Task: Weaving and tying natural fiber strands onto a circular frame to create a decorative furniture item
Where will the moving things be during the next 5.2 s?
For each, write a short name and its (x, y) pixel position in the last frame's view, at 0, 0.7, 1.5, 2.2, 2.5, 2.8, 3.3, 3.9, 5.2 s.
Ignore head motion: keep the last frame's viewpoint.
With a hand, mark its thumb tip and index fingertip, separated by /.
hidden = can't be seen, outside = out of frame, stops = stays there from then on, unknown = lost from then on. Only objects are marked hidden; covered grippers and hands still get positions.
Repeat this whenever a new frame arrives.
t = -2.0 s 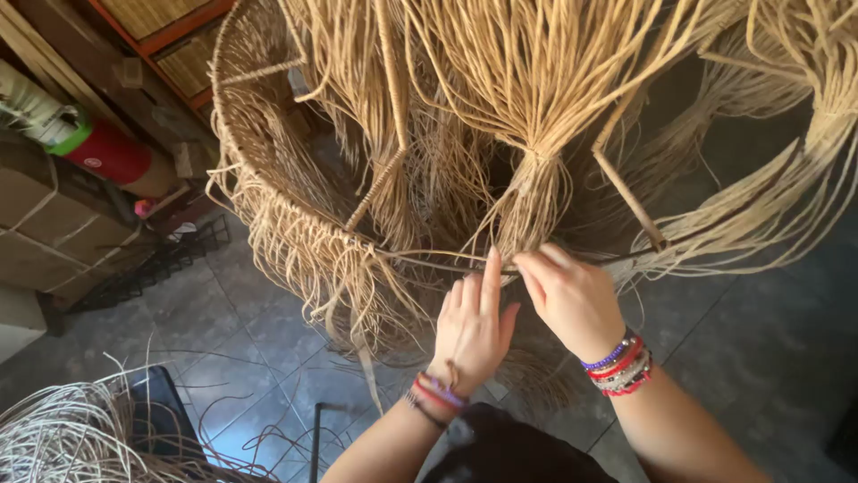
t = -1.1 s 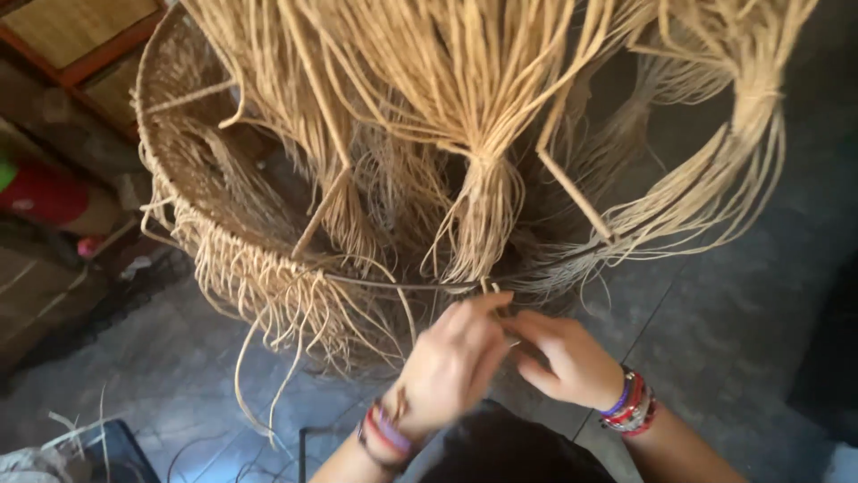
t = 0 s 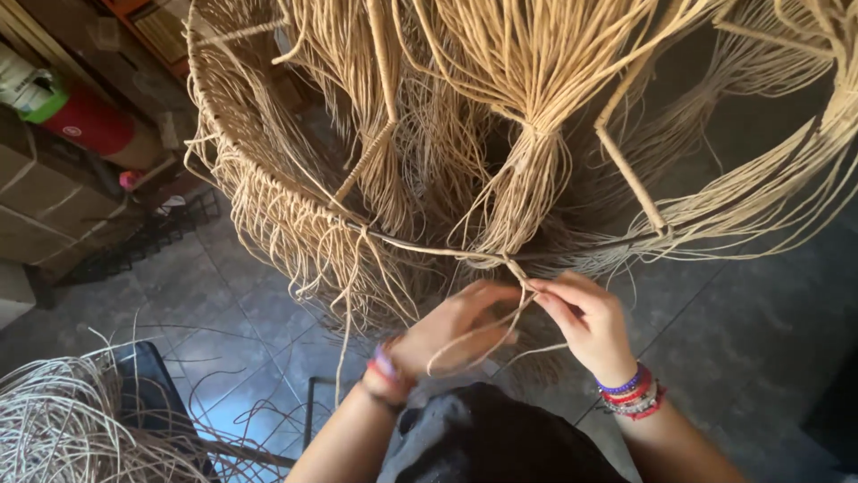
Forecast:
tan fiber strand: (523, 293) (516, 292) (510, 295) (505, 292) (506, 290) (504, 295) (495, 288) (482, 286) (463, 267)
left hand: (513, 337)/(524, 298) (533, 322)/(535, 331) (516, 336)/(507, 345) (519, 327)/(517, 333) (500, 346)/(488, 354) (524, 320)/(511, 327) (514, 309)/(502, 328) (485, 319)/(480, 301) (374, 172)/(408, 217)
right hand: (534, 293)/(526, 283) (531, 294)/(521, 283) (526, 292)/(513, 277) (516, 288)/(505, 276) (519, 288)/(507, 276) (516, 290)/(503, 279) (508, 289)/(499, 278) (495, 285)/(483, 274) (487, 315)/(476, 315)

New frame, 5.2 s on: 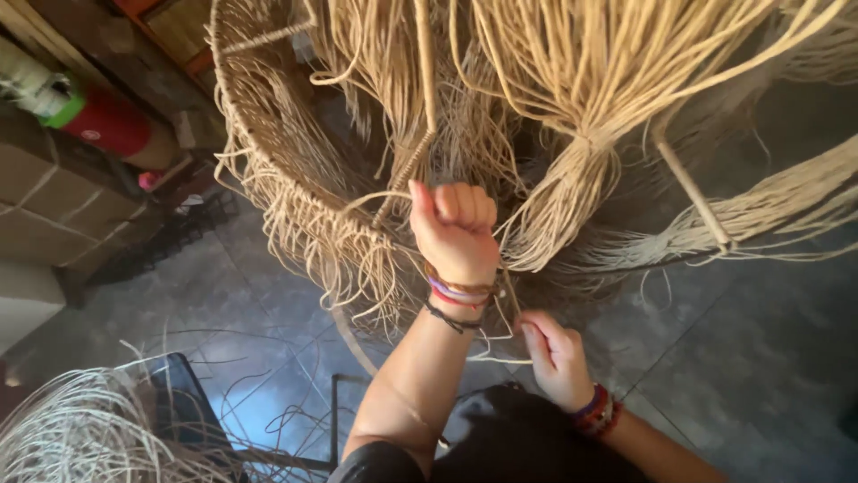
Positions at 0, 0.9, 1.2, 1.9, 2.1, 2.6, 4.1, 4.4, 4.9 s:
circular frame with fiber fringe: (536, 134) (516, 137) (528, 132) (535, 127) (514, 129) (361, 228) stops
tan fiber strand: (504, 279) (468, 317) (384, 285) (349, 265) hidden hidden hidden hidden hidden
left hand: (413, 184)/(449, 231) (430, 328)/(446, 375) (403, 271)/(413, 295) (332, 298)/(360, 293) (323, 300)/(339, 287) outside outside outside outside
right hand: (526, 325)/(513, 324) (504, 274)/(519, 279) (511, 273)/(523, 265) (388, 236)/(416, 236) (369, 257)/(375, 215) outside outside outside outside

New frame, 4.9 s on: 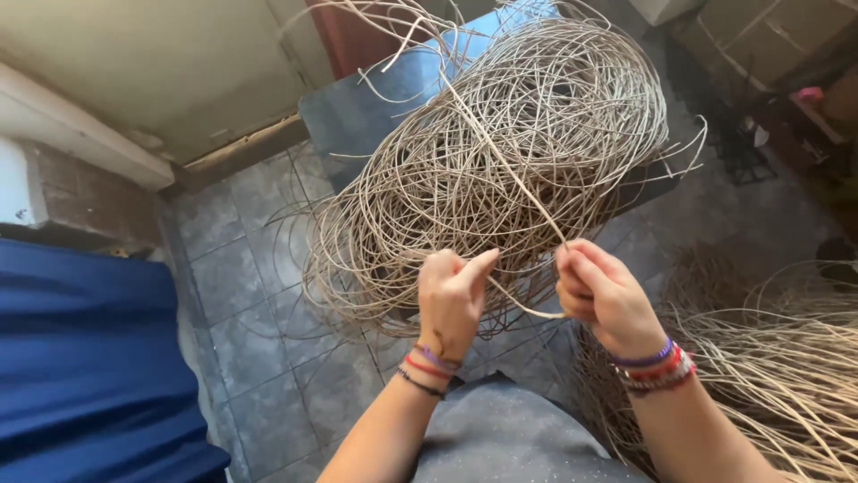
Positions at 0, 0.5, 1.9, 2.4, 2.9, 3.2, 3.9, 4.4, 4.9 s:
tan fiber strand: (558, 239) (485, 199) (514, 224) (522, 233) (519, 209) (535, 217) (541, 235) (567, 251) (604, 319)
left hand: (485, 265)/(498, 255) (482, 202)/(498, 210) (528, 257)/(516, 279) (533, 261)/(524, 284) (526, 228)/(531, 256) (475, 147)/(490, 148) (491, 133)/(512, 153) (571, 229)/(604, 255) (618, 283)/(621, 327)
right hand: (574, 254)/(555, 262) (543, 286)/(531, 294) (520, 187)/(497, 184) (531, 188)/(506, 185) (521, 184)/(500, 179) (552, 231)/(540, 258) (554, 261)/(536, 279) (546, 270)/(531, 299) (596, 356)/(576, 350)

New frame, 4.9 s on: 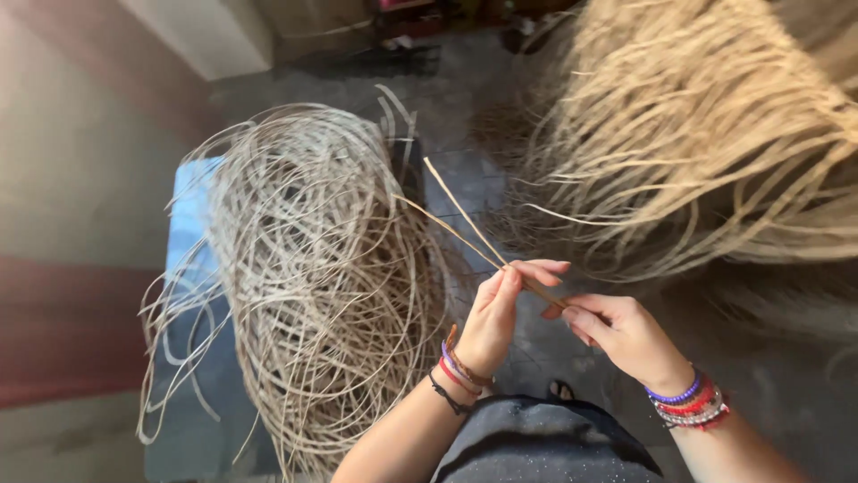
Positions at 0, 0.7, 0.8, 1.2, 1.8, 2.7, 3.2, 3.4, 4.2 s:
tan fiber strand: (536, 288) (798, 410) (848, 445) outside outside outside outside outside outside
left hand: (511, 268)/(551, 283) (798, 411)/(801, 380) (829, 444)/(824, 444) (779, 358)/(747, 356) (807, 396)/outside (836, 277)/(840, 268) outside outside outside
right hand: (565, 307)/(553, 321) (813, 423)/(806, 431) (849, 457)/(848, 466) outside outside outside outside outside outside

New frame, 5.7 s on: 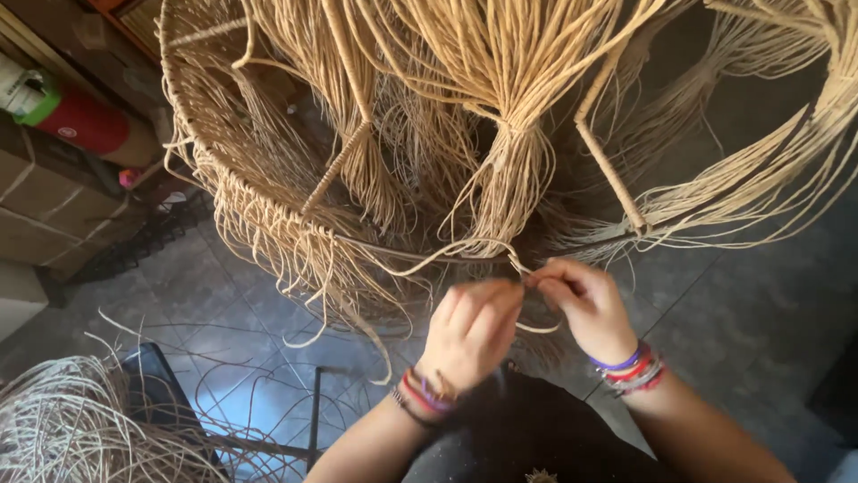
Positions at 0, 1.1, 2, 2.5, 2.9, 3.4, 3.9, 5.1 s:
tan fiber strand: (517, 268) (506, 279) (521, 280) (512, 279) (511, 279) (510, 283) (501, 278) (465, 284)
left hand: (516, 306)/(524, 292) (473, 348)/(487, 298) (513, 328)/(513, 345) (521, 346)/(529, 336) (514, 288)/(514, 309) (505, 326)/(510, 317) (497, 303)/(497, 306) (409, 195)/(423, 253)
right hand: (535, 273)/(527, 279) (512, 290)/(510, 285) (530, 282)/(531, 273) (517, 280)/(521, 276) (519, 286)/(522, 282) (517, 286)/(521, 283) (510, 287)/(512, 285) (485, 292)/(473, 303)

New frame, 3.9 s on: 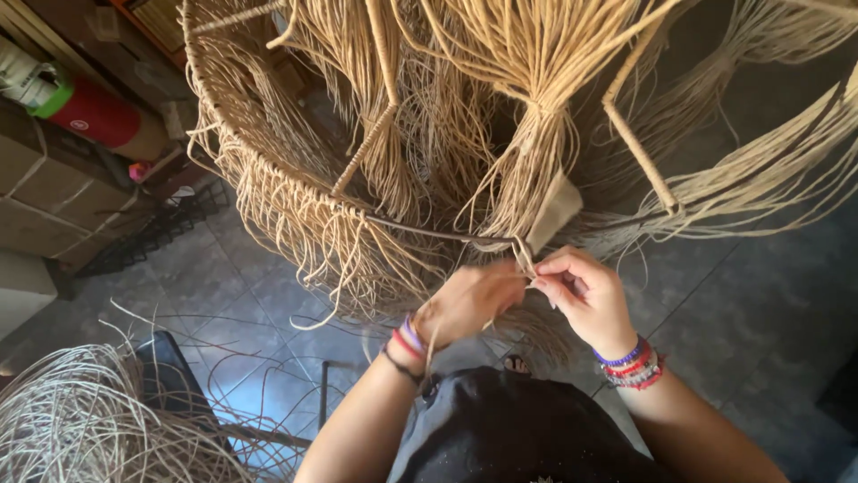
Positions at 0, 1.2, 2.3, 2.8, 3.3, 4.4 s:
circular frame with fiber fringe: (496, 114) (496, 114) (496, 114) (463, 131) (449, 127) (269, 213)
tan fiber strand: (526, 268) (493, 272) (482, 275) (427, 276) (336, 256) hidden
left hand: (521, 294)/(520, 297) (441, 181)/(453, 240) (430, 286)/(460, 331) (389, 281)/(412, 325) (339, 241)/(345, 257) (244, 401)/(256, 376)
right hand: (535, 277)/(537, 275) (511, 282)/(498, 293) (492, 311)/(501, 295) (492, 272)/(501, 260) (490, 248)/(499, 243) (315, 401)/(280, 390)

